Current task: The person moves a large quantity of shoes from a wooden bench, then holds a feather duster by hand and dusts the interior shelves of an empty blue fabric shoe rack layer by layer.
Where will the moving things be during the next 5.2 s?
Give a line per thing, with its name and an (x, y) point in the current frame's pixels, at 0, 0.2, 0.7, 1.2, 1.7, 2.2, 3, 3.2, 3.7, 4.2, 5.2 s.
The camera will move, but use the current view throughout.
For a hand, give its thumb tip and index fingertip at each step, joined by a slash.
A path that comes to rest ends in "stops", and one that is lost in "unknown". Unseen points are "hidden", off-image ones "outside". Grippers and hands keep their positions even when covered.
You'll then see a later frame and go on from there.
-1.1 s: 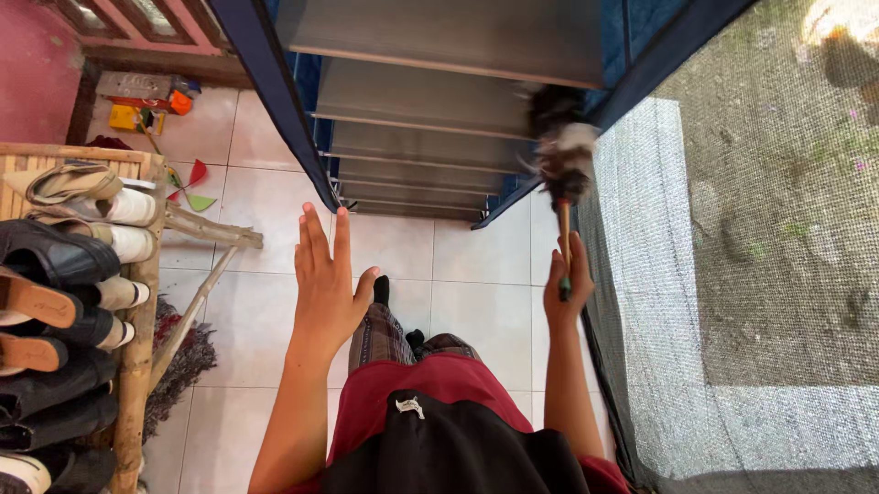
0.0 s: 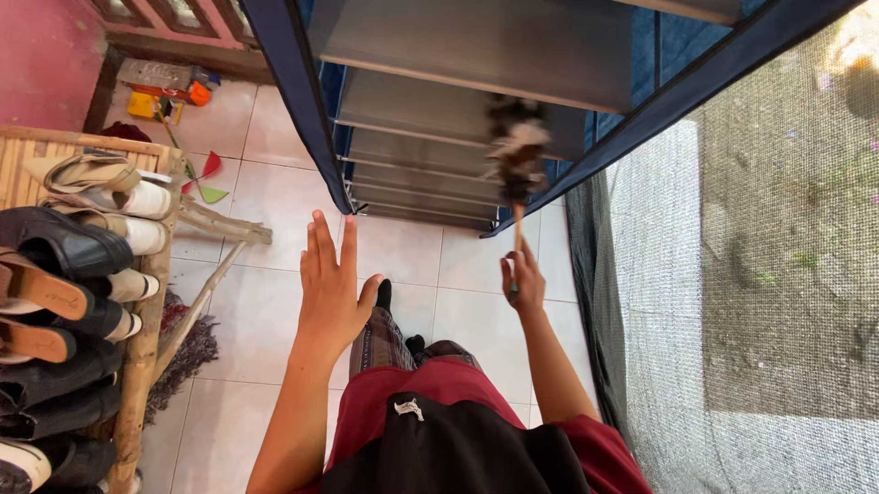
feather duster with wooden handle: (518, 172) (564, 184) (416, 198) (552, 209) (526, 204) (389, 197) (424, 199) (501, 219) (449, 245) (526, 237) (490, 229)
left hand: (379, 275)/(347, 217) (392, 276)/(366, 216) (400, 278)/(374, 220) (398, 281)/(376, 222) (357, 277)/(323, 222) (356, 269)/(326, 214) (398, 276)/(383, 219) (399, 280)/(384, 223) (398, 283)/(381, 225) (392, 280)/(373, 225) (397, 277)/(385, 222)
right hand: (502, 259)/(508, 253) (507, 255)/(523, 249) (490, 297)/(477, 296) (534, 268)/(536, 264) (493, 263)/(491, 247) (423, 255)/(418, 241) (472, 294)/(469, 274) (508, 304)/(508, 287) (503, 333)/(496, 320) (499, 288)/(501, 277) (494, 286)/(496, 273)

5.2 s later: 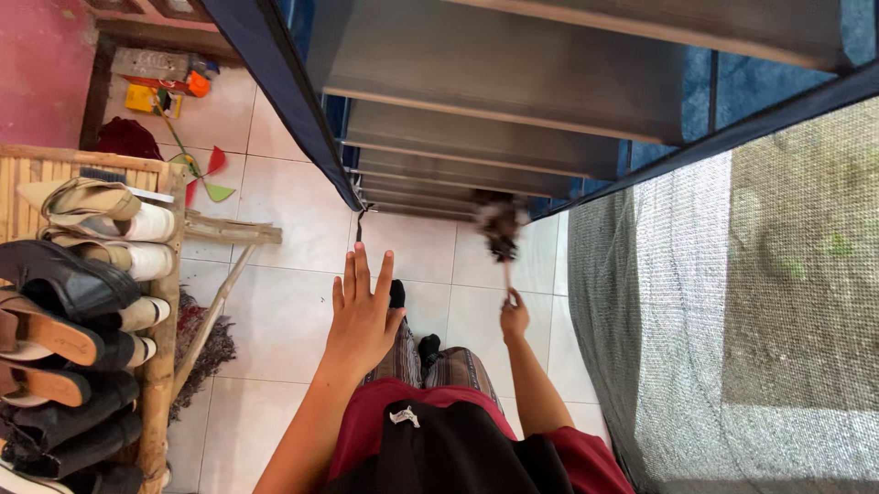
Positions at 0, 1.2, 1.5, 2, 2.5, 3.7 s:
feather duster with wooden handle: (501, 236) (428, 144) outside (199, 285) outside outside
left hand: (402, 309)/(387, 253) (420, 314)/(418, 253) (405, 348)/(387, 288) (279, 435)/(205, 402) outside outside
right hand: (507, 295)/(508, 281) (596, 346)/(596, 324) (711, 316)/(769, 281) (458, 366)/(450, 344) (347, 478)/(327, 455) (142, 454)/(100, 448)

